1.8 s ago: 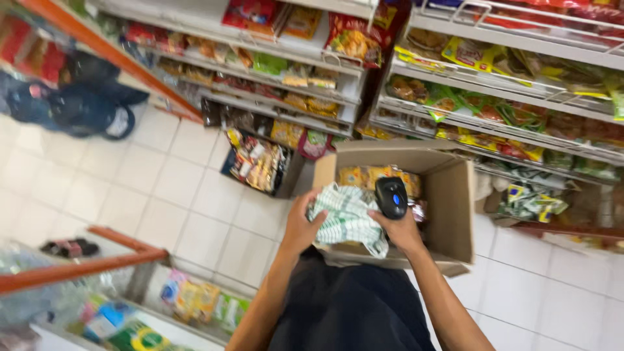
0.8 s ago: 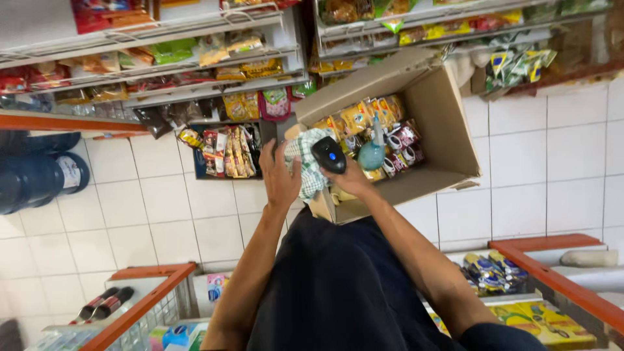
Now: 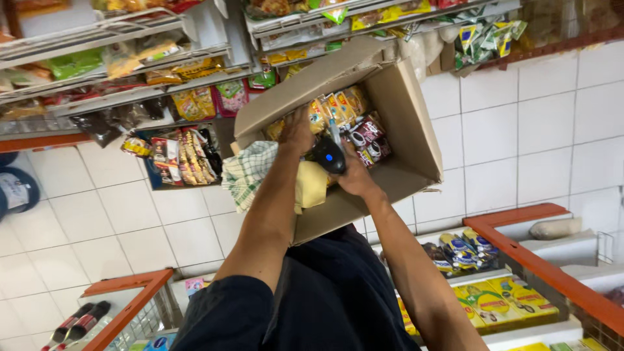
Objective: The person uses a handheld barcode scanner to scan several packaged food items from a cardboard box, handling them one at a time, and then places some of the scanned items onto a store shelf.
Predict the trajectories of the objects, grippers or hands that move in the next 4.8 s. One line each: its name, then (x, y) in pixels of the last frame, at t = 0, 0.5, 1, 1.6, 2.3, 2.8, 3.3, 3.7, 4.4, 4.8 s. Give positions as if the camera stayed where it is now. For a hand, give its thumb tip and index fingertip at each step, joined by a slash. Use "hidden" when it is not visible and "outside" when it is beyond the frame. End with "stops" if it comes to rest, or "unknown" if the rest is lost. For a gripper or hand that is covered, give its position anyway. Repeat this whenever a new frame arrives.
black handheld barcode scanner: (330, 156) (345, 157) (376, 149) (383, 144) (353, 185) (337, 210) (330, 212) (315, 233) (296, 240) (337, 205)
strip of yellow coffee sachets: (317, 115) (318, 125) (330, 132) (342, 175) (316, 154) (284, 215) (284, 205) (291, 172) (292, 172) (300, 202)
left hand: (307, 134)/(305, 103) (311, 134)/(311, 119) (328, 144)/(316, 136) (330, 199)/(333, 184) (300, 198)/(306, 177) (268, 240)/(272, 236) (243, 184)/(277, 191) (277, 179)/(290, 169) (278, 186)/(290, 177) (277, 241)/(291, 233)
right hand: (332, 176)/(328, 160) (343, 175)/(346, 162) (359, 159)/(361, 157) (375, 157)/(366, 148) (321, 195)/(333, 187) (307, 216)/(316, 204) (292, 219)/(307, 210) (288, 241)/(298, 242) (274, 252)/(282, 252) (305, 212)/(320, 204)

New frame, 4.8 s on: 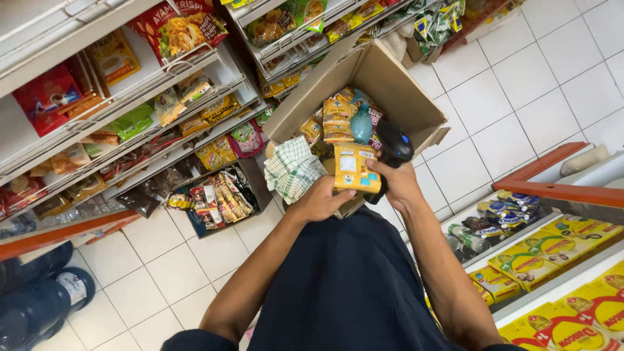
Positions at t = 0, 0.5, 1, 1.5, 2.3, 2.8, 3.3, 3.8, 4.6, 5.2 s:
black handheld barcode scanner: (393, 143) (388, 150) (368, 179) (404, 156) (392, 144) (367, 174) (397, 134) (410, 124) (367, 171) (403, 124)
strip of yellow coffee sachets: (356, 168) (342, 150) (341, 141) (346, 151) (335, 141) (336, 139) (361, 156) (360, 157) (339, 133) (359, 158)
left hand: (353, 193)/(361, 185) (334, 146)/(330, 125) (334, 140)/(327, 121) (340, 158)/(338, 141) (323, 137)/(321, 130) (324, 137)/(320, 129) (349, 177)/(352, 167) (341, 171)/(343, 161) (329, 135)/(333, 122) (350, 183)/(355, 176)
right hand: (368, 160)/(378, 151) (364, 166)/(370, 154) (349, 196)/(353, 198) (376, 166)/(381, 162) (367, 158)/(372, 155) (348, 190)/(356, 186) (382, 145)/(382, 137) (377, 148)/(387, 134) (349, 187)/(357, 179) (372, 143)/(382, 133)

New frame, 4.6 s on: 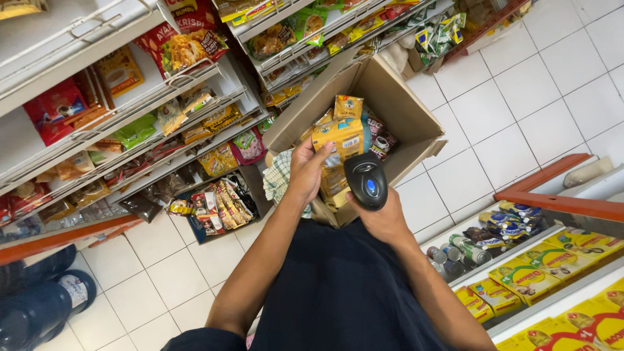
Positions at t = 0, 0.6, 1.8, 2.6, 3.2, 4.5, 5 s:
black handheld barcode scanner: (367, 180) (404, 134) (411, 132) (408, 135) (383, 167) (407, 166) (388, 154)
strip of yellow coffee sachets: (339, 142) (359, 167) (354, 143) (342, 193) (341, 168) (342, 179) (343, 185)
left hand: (330, 144)/(334, 131) (350, 191)/(354, 184) (326, 149)/(354, 144) (324, 187)/(306, 144) (334, 172)/(315, 145) (333, 183)/(338, 164) (337, 187)/(337, 169)
right hand: (349, 196)/(356, 188) (372, 153)/(382, 142) (379, 148)/(390, 140) (377, 152)/(386, 141) (360, 188)/(367, 165) (385, 172)/(385, 164) (356, 175)/(368, 163)

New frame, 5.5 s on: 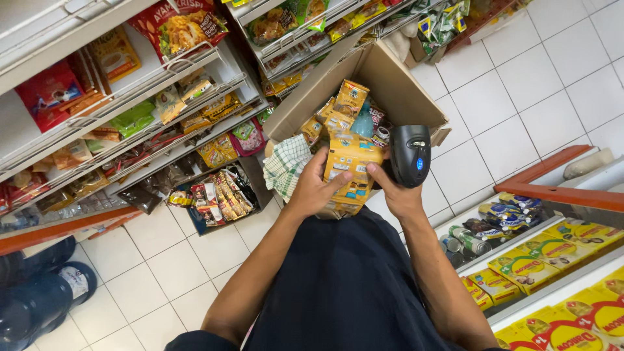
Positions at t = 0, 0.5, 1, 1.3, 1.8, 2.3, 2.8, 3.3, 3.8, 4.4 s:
black handheld barcode scanner: (409, 155) (408, 155) (409, 156) (414, 146) (414, 133) (434, 122) (421, 126) (424, 149) (397, 139) (403, 163)
strip of yellow coffee sachets: (351, 172) (350, 174) (351, 164) (351, 177) (348, 161) (368, 149) (354, 154) (358, 159) (367, 168) (353, 165)
left hand: (352, 173)/(347, 149) (350, 169)/(348, 152) (348, 164)/(347, 154) (348, 157)/(344, 137) (337, 156)/(340, 153) (336, 169)/(343, 149) (347, 156)/(337, 132) (350, 163)/(351, 150) (354, 202)/(351, 192) (346, 159)/(345, 139)
right hand: (369, 167)/(384, 156) (370, 168)/(384, 157) (370, 167)/(383, 156) (374, 157)/(388, 144) (373, 149)/(389, 137) (400, 132)/(409, 125) (381, 144)/(395, 130) (382, 158)/(395, 147) (386, 151)/(374, 147) (371, 183)/(379, 162)

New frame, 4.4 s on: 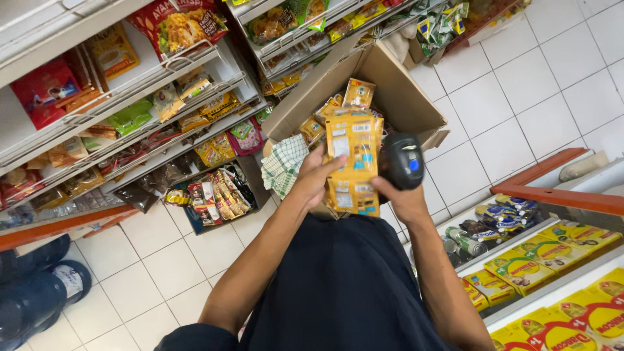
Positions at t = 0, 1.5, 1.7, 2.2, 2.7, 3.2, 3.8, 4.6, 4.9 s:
black handheld barcode scanner: (402, 161) (385, 152) (395, 148) (391, 169) (371, 180) (369, 170) (371, 164) (364, 167) (369, 166)
strip of yellow coffee sachets: (352, 164) (341, 157) (345, 142) (335, 119) (337, 119) (334, 133) (329, 140) (338, 132) (342, 134)
left hand: (345, 157)/(344, 138) (328, 145)/(339, 143) (340, 142)/(343, 134) (335, 126)/(332, 111) (337, 134)/(332, 113) (336, 146)/(327, 126) (328, 147)/(321, 130) (335, 138)/(323, 121) (339, 141)/(329, 126)
right hand: (370, 181)/(378, 161) (359, 177)/(369, 157) (361, 168)/(370, 150) (367, 181)/(371, 184) (351, 196)/(356, 197) (351, 188)/(354, 182) (348, 180)/(355, 174) (343, 175)/(354, 161) (349, 174)/(358, 162)

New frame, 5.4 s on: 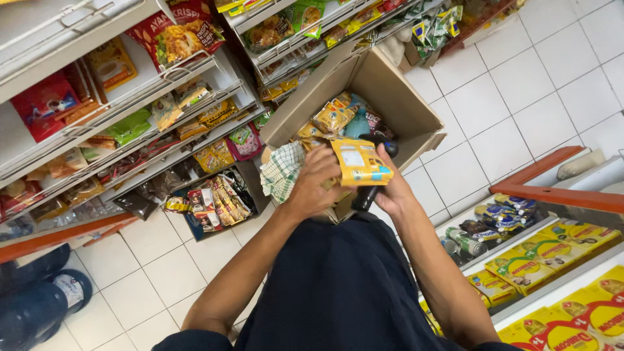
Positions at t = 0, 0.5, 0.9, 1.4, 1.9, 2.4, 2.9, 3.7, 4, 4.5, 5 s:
black handheld barcode scanner: (384, 148) (388, 144) (395, 151) (376, 163) (328, 196) (281, 203) (279, 209) (374, 149) (377, 150) (378, 144) (354, 201)
strip of yellow coffee sachets: (360, 163) (344, 167) (343, 165) (305, 131) (278, 138) (236, 161) (233, 175) (324, 173) (326, 168) (325, 162) (282, 154)
left hand: (352, 185)/(351, 168) (320, 154)/(313, 140) (339, 158)/(338, 139) (308, 140)/(290, 117) (282, 148)/(261, 124) (248, 187)/(232, 164) (243, 201)/(226, 176) (314, 204)/(297, 191) (314, 183)/(287, 148) (328, 178)/(303, 151) (290, 167)/(265, 157)
right hand: (380, 149)/(356, 156) (359, 168)/(362, 147) (364, 168)/(375, 156) (355, 180)/(362, 176) (314, 217)/(319, 207) (262, 229)/(267, 217) (259, 231)/(263, 221) (352, 184)/(356, 162) (352, 190)/(355, 160) (350, 172)/(353, 156) (344, 228)/(347, 217)

